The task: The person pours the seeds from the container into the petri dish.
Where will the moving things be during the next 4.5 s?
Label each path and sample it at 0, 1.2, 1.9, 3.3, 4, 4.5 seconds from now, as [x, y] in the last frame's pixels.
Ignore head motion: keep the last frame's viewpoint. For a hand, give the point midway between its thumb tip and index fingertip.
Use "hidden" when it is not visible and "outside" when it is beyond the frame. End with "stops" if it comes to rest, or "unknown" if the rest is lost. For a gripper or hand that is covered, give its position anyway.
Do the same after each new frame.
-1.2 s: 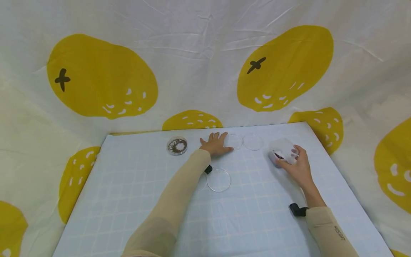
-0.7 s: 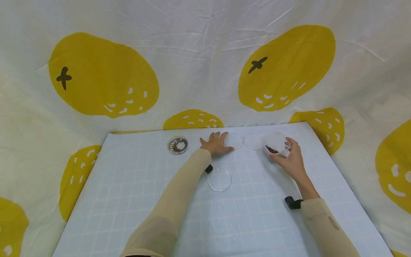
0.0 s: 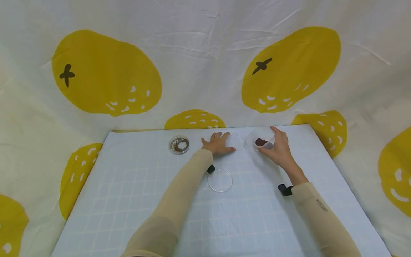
clear plastic seed container: [264, 141] [252, 139] hidden [248, 138] stops
right hand: [266, 138] [252, 136] unknown

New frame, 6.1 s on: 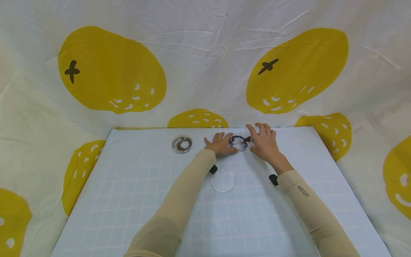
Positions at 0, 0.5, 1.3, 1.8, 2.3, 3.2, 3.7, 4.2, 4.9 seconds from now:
clear plastic seed container: [250, 138] [251, 138] [251, 137] [251, 137] [255, 138] [261, 139] [265, 139] [269, 140] [284, 143]
right hand: [250, 137] [251, 137] [250, 137] [251, 137] [257, 137] [263, 138] [268, 138] [273, 140] [290, 142]

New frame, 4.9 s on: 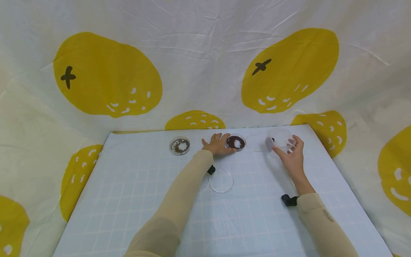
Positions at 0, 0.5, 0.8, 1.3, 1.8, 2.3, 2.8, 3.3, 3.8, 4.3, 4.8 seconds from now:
clear plastic seed container: [279, 142] [291, 145] [292, 146] [294, 148] stops
right hand: [286, 141] [299, 143] [300, 145] [302, 149] [302, 150] [303, 148] [305, 141] [294, 137] [276, 137] [265, 141] [262, 143]

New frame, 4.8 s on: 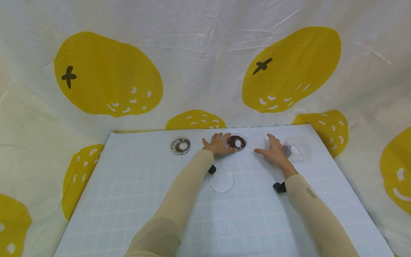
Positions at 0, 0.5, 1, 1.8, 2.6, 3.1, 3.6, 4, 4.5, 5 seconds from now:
clear petri dish lid: [257, 143] [257, 143] [257, 143] [258, 143] [257, 140] [252, 138] [246, 137] [240, 138] [237, 140] [235, 141]
right hand: [263, 143] [262, 146] [261, 145] [262, 144] [257, 140] [252, 138] [244, 136] [240, 136] [237, 137] [234, 138]

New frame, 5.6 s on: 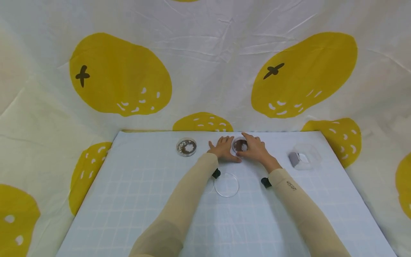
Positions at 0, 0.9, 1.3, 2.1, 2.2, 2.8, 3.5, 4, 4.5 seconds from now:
clear plastic seed container: [304, 156] [304, 156] [304, 156] [304, 156] [304, 156] [304, 156] [304, 157] [300, 157] [286, 154]
right hand: [240, 143] [247, 142] [251, 149] [269, 156] [275, 155] [315, 156] [313, 160] [308, 157] [290, 152]

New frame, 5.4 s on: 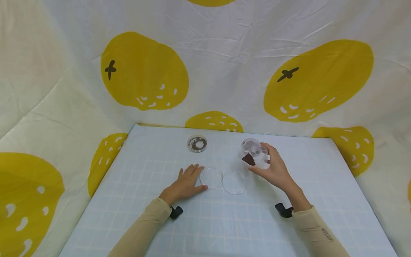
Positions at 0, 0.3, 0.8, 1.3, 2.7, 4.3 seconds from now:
clear plastic seed container: [255, 153] [245, 158] [232, 162] [227, 165] [225, 165] [221, 166]
right hand: [256, 156] [245, 160] [235, 165] [229, 168] [223, 171] [221, 171]

